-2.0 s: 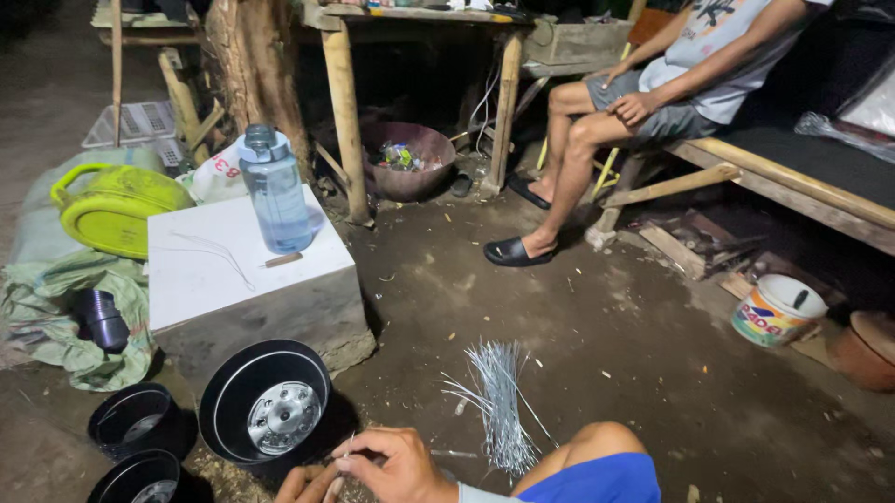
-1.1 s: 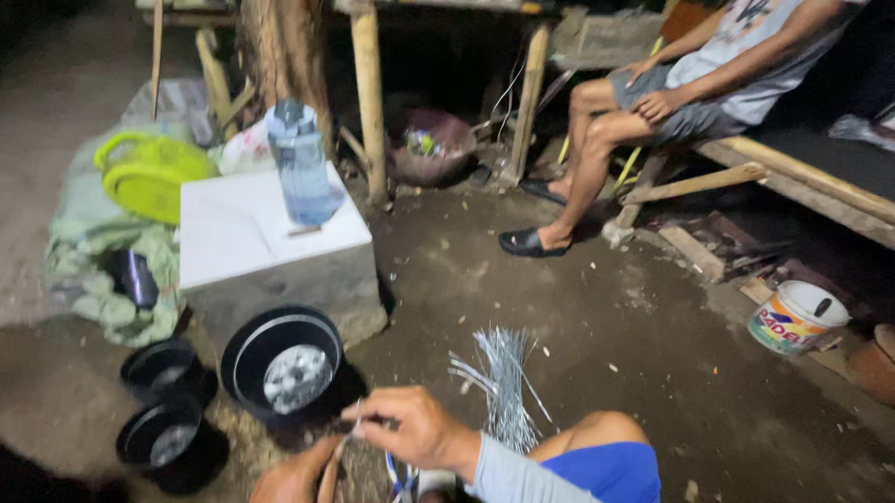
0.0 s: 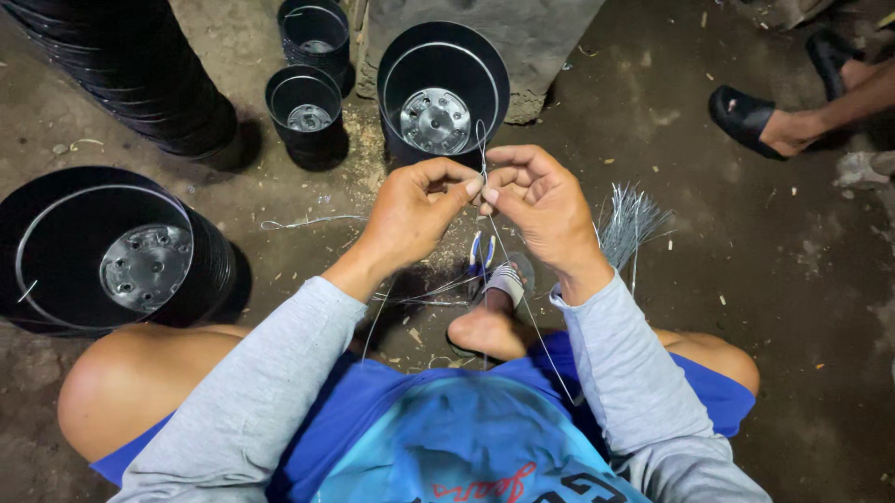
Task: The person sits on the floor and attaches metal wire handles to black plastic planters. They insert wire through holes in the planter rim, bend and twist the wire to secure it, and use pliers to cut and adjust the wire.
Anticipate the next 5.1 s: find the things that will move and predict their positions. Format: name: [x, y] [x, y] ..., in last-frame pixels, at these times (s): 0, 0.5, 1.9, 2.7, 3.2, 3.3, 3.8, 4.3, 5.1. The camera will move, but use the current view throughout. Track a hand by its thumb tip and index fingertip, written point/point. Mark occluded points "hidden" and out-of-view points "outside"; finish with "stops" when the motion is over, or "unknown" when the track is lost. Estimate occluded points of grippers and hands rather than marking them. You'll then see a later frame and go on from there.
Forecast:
twisted wire hanger with loop: [485, 189] [481, 189] [457, 145] hidden hidden hidden hidden [647, 163] [697, 149]
left hand: [476, 187]/[482, 184] [470, 186]/[478, 184] [431, 121]/[432, 94] [534, 183]/[529, 160] unknown
right hand: [492, 191]/[489, 157] [492, 190]/[490, 163] [465, 307]/[472, 280] [474, 282]/[479, 254] [543, 295]/[550, 276] [559, 295]/[563, 278] [545, 306]/[544, 298] [571, 301]/[566, 295] [580, 274]/[575, 269]

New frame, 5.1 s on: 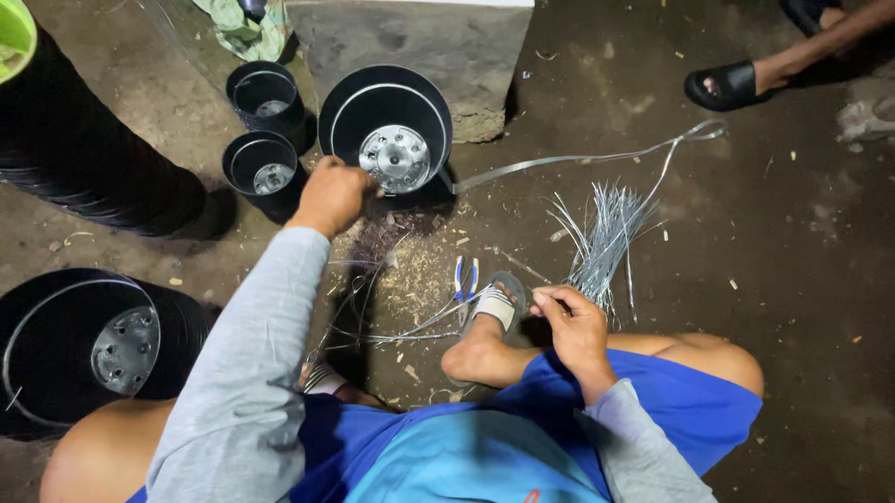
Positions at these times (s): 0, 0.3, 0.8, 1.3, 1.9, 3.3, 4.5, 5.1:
black plastic planter: [386, 133] [378, 117] [461, 285] [478, 326] [463, 324] [456, 338] [452, 311] [461, 308]
twisted wire hanger with loop: [629, 154] [630, 145] [672, 151] [567, 175] [491, 194] [452, 223] [515, 233] [515, 231]
left hand: [386, 193]/[383, 188] [384, 181]/[391, 167] [502, 289]/[482, 284] [453, 323]/[457, 313] [435, 297]/[437, 294] [476, 342]/[474, 338] [475, 340]/[477, 339] [483, 337]/[480, 319]
right hand: [538, 295]/[534, 290] [542, 291]/[539, 289] [552, 251]/[548, 248] [522, 248]/[525, 251] [467, 300]/[470, 299] [487, 347]/[497, 333] [490, 347]/[493, 334] [490, 334]/[493, 331]

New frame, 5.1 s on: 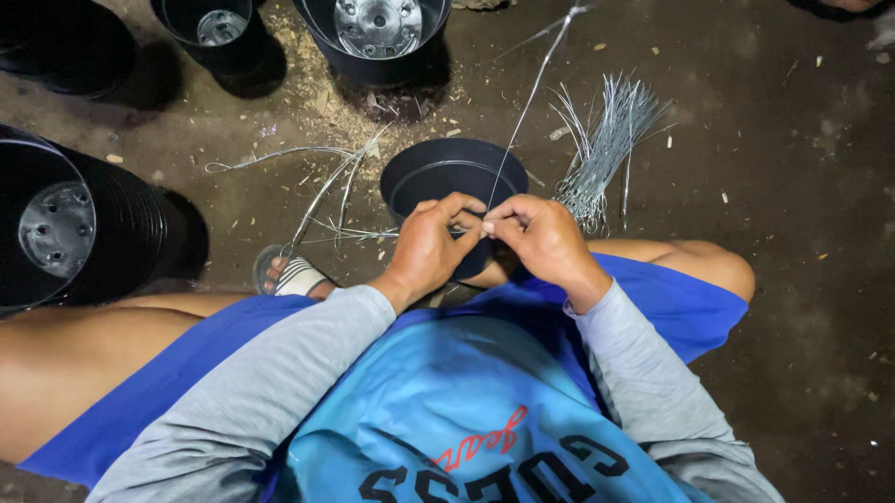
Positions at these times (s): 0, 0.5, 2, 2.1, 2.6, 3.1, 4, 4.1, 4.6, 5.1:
black plastic planter: [453, 200] [446, 203] [460, 198] [460, 204] [478, 232] [447, 219] [495, 226] [488, 229] [496, 242] [491, 240]
twisted wire hanger with loop: [529, 105] [499, 103] [529, 105] [517, 90] [527, 74] [522, 34] [468, 73] [465, 81] [449, 98] [442, 103]
left hand: [481, 228]/[479, 209] [482, 207]/[478, 207] [483, 223]/[482, 215] [483, 218]/[480, 211] [479, 211]/[477, 207] [374, 109]/[379, 111] [485, 211]/[482, 200] [478, 208]/[477, 201] stops
right hand: [488, 225]/[490, 223] [491, 226]/[494, 222] [487, 245]/[487, 240] [500, 228]/[507, 213] [579, 137]/[579, 134] [561, 153]/[552, 151] [543, 168]/[543, 165] [545, 174]/[543, 165] [530, 186]/[526, 180] [511, 194]/[508, 188]

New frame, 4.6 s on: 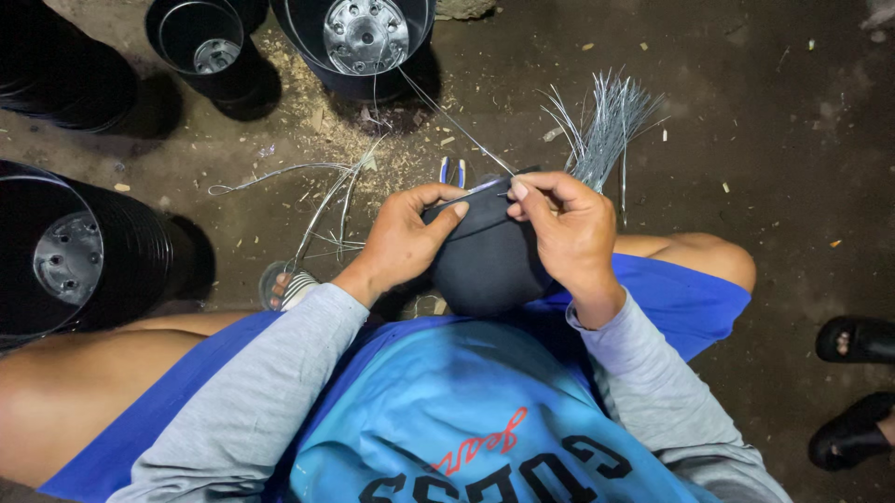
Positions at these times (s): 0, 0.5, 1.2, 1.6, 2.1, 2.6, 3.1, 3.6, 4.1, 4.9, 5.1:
black plastic planter: [489, 245] [485, 242] [476, 239] [478, 242] [477, 234] [470, 208] [470, 206] [465, 207] [463, 202] [458, 203] [455, 202]
twisted wire hanger with loop: [434, 106] [427, 112] [424, 114] [423, 120] [419, 119] [424, 102] [438, 95] [444, 111] [444, 121] [449, 111] [450, 111]
left hand: [465, 210]/[470, 201] [467, 213]/[469, 205] [464, 213]/[469, 202] [465, 215]/[471, 207] [467, 212]/[467, 202] [472, 213]/[475, 199] [476, 211]/[475, 204] [475, 234]/[478, 229] [476, 234]/[476, 225] [480, 218]/[485, 216] [484, 219]/[480, 220]
right hand: [519, 187]/[515, 181] [500, 196]/[498, 190] [497, 200]/[498, 194] [496, 203]/[497, 197] [494, 207]/[495, 199] [496, 208]/[499, 197] [488, 217]/[501, 205] [490, 233]/[498, 228] [488, 244]/[496, 230] [490, 229]/[491, 226] [495, 243]/[492, 241]

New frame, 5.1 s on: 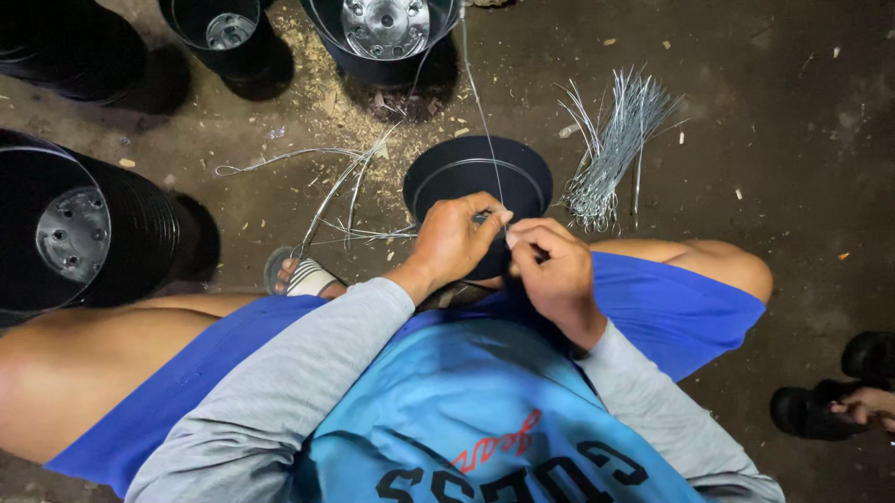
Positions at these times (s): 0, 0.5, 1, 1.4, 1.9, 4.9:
black plastic planter: [477, 198] [481, 200] [482, 200] [471, 218] [452, 208] hidden
twisted wire hanger with loop: [478, 105] [476, 115] [474, 112] [448, 133] [408, 126] hidden
left hand: [506, 217]/[500, 218] [507, 231]/[511, 224] [508, 236]/[511, 226] [418, 116]/[394, 63] [391, 99]/[389, 82] [98, 215]/[0, 162]
right hand: [515, 242]/[512, 240] [507, 233]/[521, 231] [508, 255]/[512, 249] [496, 266]/[501, 263] [486, 263]/[486, 258] [389, 210]/[382, 204]

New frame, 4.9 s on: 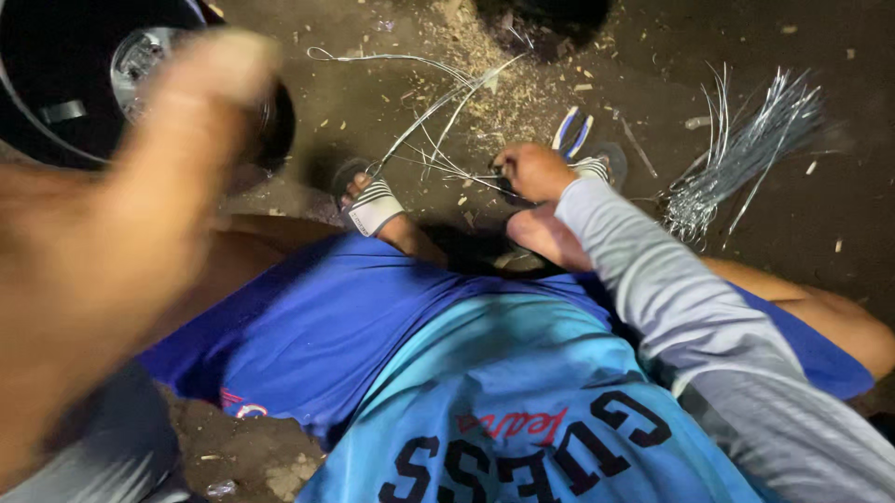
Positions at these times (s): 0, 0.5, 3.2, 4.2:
twisted wire hanger with loop: [459, 172] [468, 170] [509, 108] [695, 121]
left hand: [302, 186]/[213, 89] [438, 94]/[421, 26] unknown
right hand: [492, 169]/[485, 159] [516, 167]/[514, 165] [529, 144]/[518, 118] [603, 103]/[589, 103]

